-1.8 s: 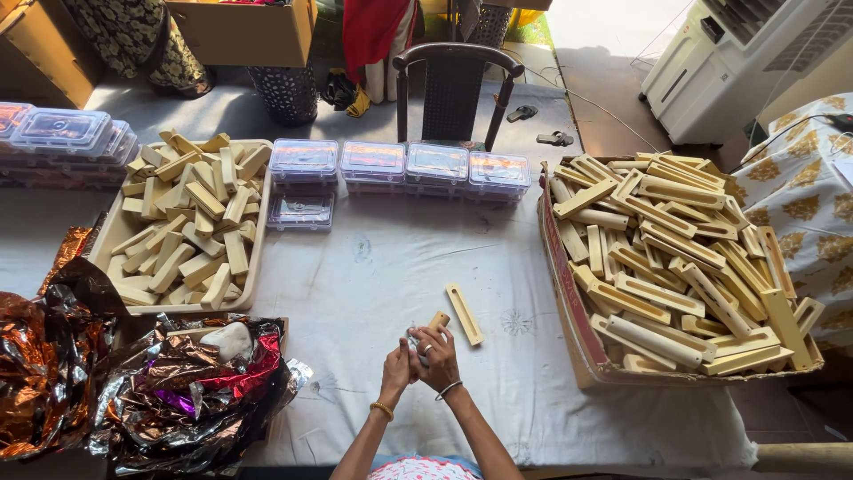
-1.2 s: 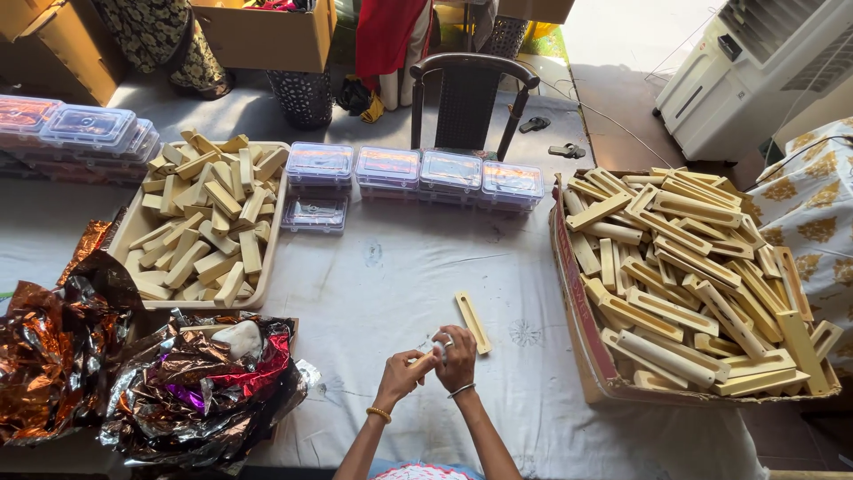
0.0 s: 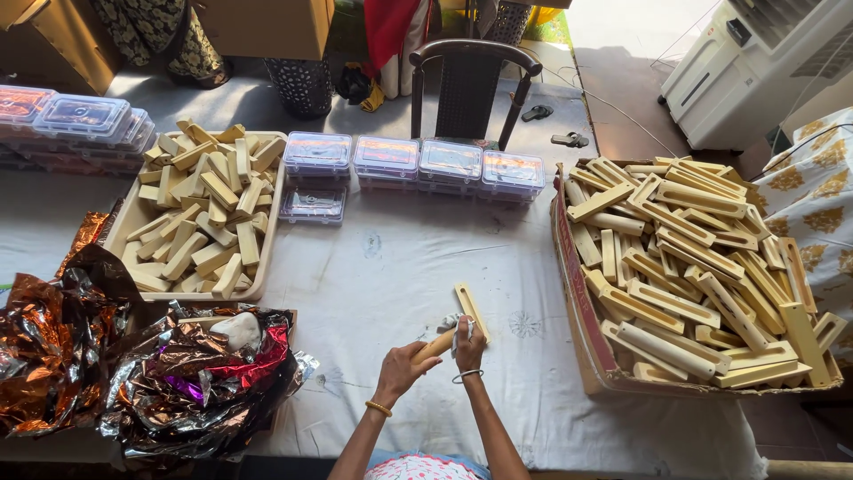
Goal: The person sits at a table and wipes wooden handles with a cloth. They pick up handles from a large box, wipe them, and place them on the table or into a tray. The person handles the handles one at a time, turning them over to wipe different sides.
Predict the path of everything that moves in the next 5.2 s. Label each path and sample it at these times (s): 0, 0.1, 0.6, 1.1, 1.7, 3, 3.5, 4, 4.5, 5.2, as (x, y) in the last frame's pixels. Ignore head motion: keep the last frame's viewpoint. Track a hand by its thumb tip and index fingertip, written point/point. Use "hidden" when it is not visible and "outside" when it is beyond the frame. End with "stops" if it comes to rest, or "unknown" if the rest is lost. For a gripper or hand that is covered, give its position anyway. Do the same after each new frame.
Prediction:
slotted wooden handle: (437, 345) (438, 345) (432, 341) (425, 346) (425, 330) (453, 335) (458, 340) (459, 341) (445, 329) (408, 330)
small white wiping cloth: (456, 328) (456, 329) (450, 332) (444, 333) (428, 339) (454, 325) (460, 334) (461, 334) (435, 336) (427, 340)
left hand: (439, 358)/(433, 356) (439, 359)/(427, 347) (434, 357)/(421, 358) (418, 342)/(418, 366) (425, 346)/(417, 342) (433, 352)/(438, 357) (436, 360)/(435, 370) (434, 364)/(433, 379) (421, 353)/(424, 367) (398, 330)/(386, 315)
right hand: (464, 319)/(458, 321) (466, 317)/(457, 330) (456, 320)/(454, 324) (450, 320)/(448, 319) (431, 314)/(416, 319) (468, 304)/(459, 318) (467, 307)/(465, 321) (464, 307)/(461, 319) (432, 312)/(434, 319) (405, 347)/(416, 339)

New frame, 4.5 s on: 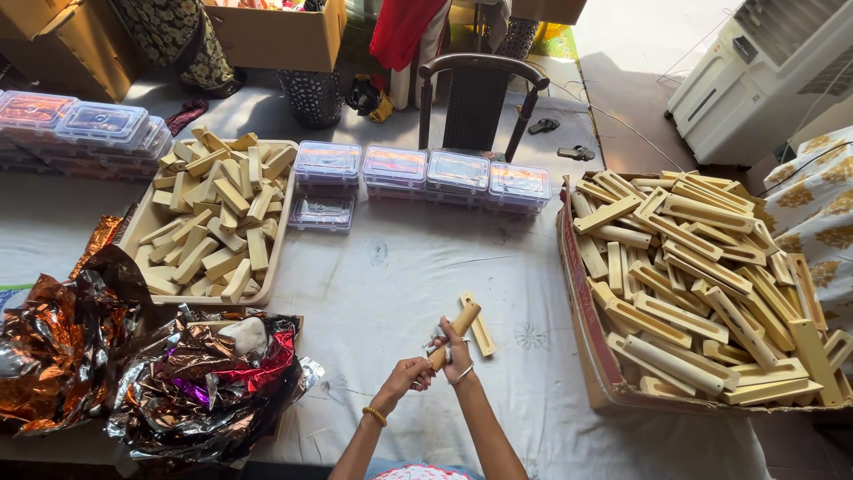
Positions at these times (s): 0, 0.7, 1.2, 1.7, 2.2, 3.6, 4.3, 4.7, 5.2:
slotted wooden handle: (452, 336) (416, 337) (407, 354) (411, 347) (437, 357) (442, 351) (441, 340) (394, 322) (411, 325)
small white wiping cloth: (443, 343) (434, 347) (431, 355) (436, 345) (467, 336) (461, 326) (456, 320) (414, 348) (424, 340)
left hand: (428, 360)/(431, 374) (406, 336)/(394, 321) (400, 341)/(400, 330) (392, 335)/(395, 336) (420, 360)/(427, 386) (425, 358)/(428, 384) (422, 349)/(429, 375) (386, 334)/(401, 358) (404, 338)/(418, 364)
right hand: (440, 319)/(441, 326) (413, 353)/(424, 346) (409, 382)/(416, 361) (419, 351)/(426, 328) (473, 327)/(463, 320) (478, 315)/(459, 317) (477, 319)/(453, 304) (415, 337)/(404, 346) (452, 325)/(423, 328)

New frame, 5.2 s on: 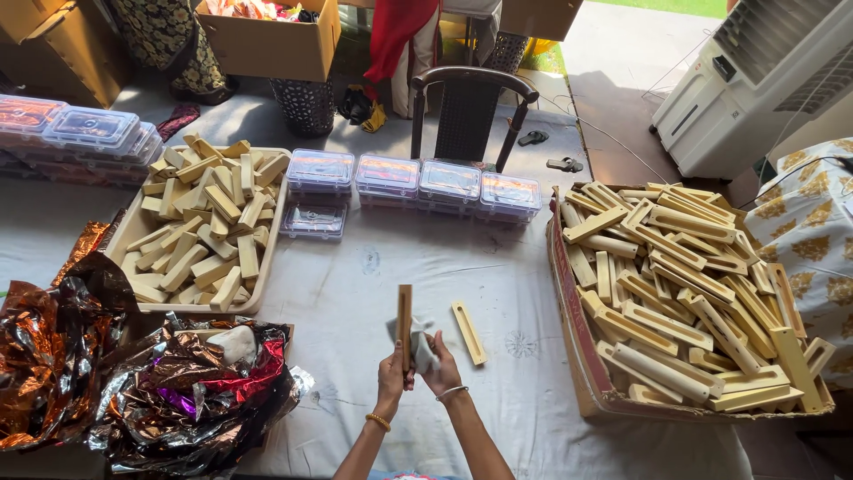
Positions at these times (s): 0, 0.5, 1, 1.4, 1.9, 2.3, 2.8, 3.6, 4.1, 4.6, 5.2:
slotted wooden handle: (404, 329) (437, 366) (443, 371) (446, 363) (444, 358) (443, 355) (449, 359) (446, 370) (454, 366) (443, 347) (427, 361)
small white wiping cloth: (417, 344) (443, 349) (454, 349) (438, 357) (433, 359) (428, 362) (436, 360) (451, 347) (453, 355) (437, 380) (442, 371)
left hand: (397, 342)/(411, 368) (424, 373)/(420, 399) (426, 379)/(423, 404) (426, 375)/(426, 398) (427, 373)/(425, 397) (429, 373)/(429, 396) (431, 374)/(432, 399) (423, 381)/(426, 402) (422, 378)/(427, 398) (414, 360)/(409, 372) (420, 342)/(417, 329)
right hand: (445, 330)/(416, 332) (460, 330)/(450, 332) (471, 327)/(464, 331) (451, 332)/(443, 338) (444, 333)/(438, 339) (446, 335)/(439, 342) (455, 337)/(447, 341) (467, 329)/(462, 330) (475, 331)/(454, 335) (434, 346)/(432, 355) (413, 384)/(428, 380)

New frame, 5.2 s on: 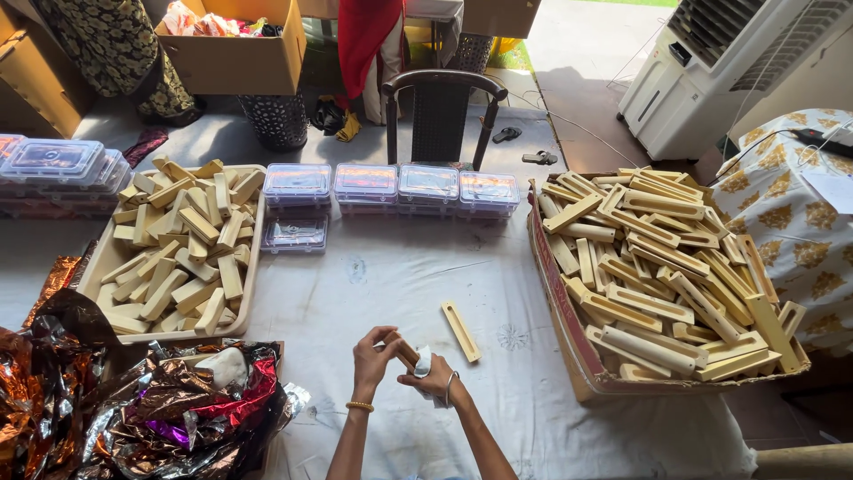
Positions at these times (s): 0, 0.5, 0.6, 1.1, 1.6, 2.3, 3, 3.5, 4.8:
slotted wooden handle: (409, 357) (407, 353) (413, 358) (419, 351) (426, 354) (399, 364) (398, 367) (402, 368) (410, 374)
small white wiping cloth: (425, 365) (435, 353) (450, 344) (456, 344) (458, 330) (472, 346) (393, 362) (397, 363) (431, 346)
left hand: (400, 339)/(397, 326) (387, 336)/(381, 332) (391, 345)/(388, 349) (401, 349)/(396, 350) (408, 360)/(407, 366) (383, 373)/(385, 380) (373, 378)/(385, 386) (377, 375)/(389, 386) (393, 393)/(393, 379)
right hand: (397, 381)/(412, 376) (412, 350)/(422, 360) (435, 331)/(438, 347) (460, 326)/(454, 336) (456, 330)/(451, 341) (451, 342)/(469, 337) (385, 386)/(390, 374) (392, 386)/(398, 371) (417, 360)/(422, 351)

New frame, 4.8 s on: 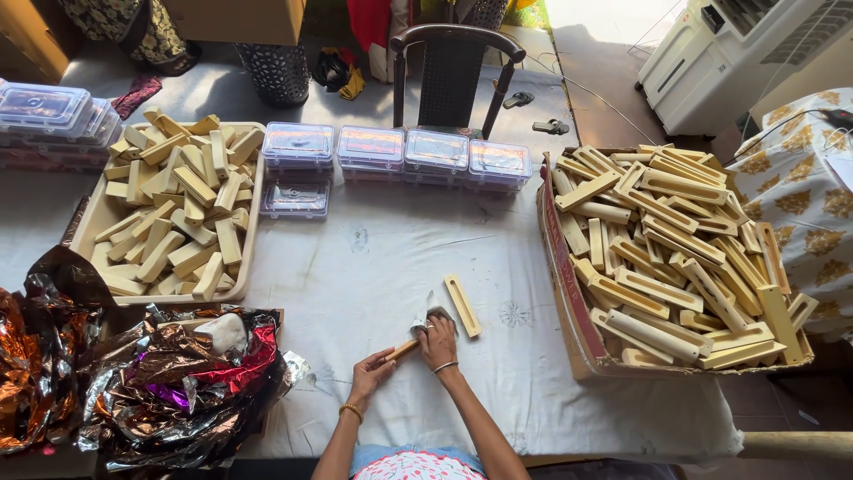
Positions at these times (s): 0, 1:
right hand: (419, 331)/(424, 322) (438, 328)/(439, 323)

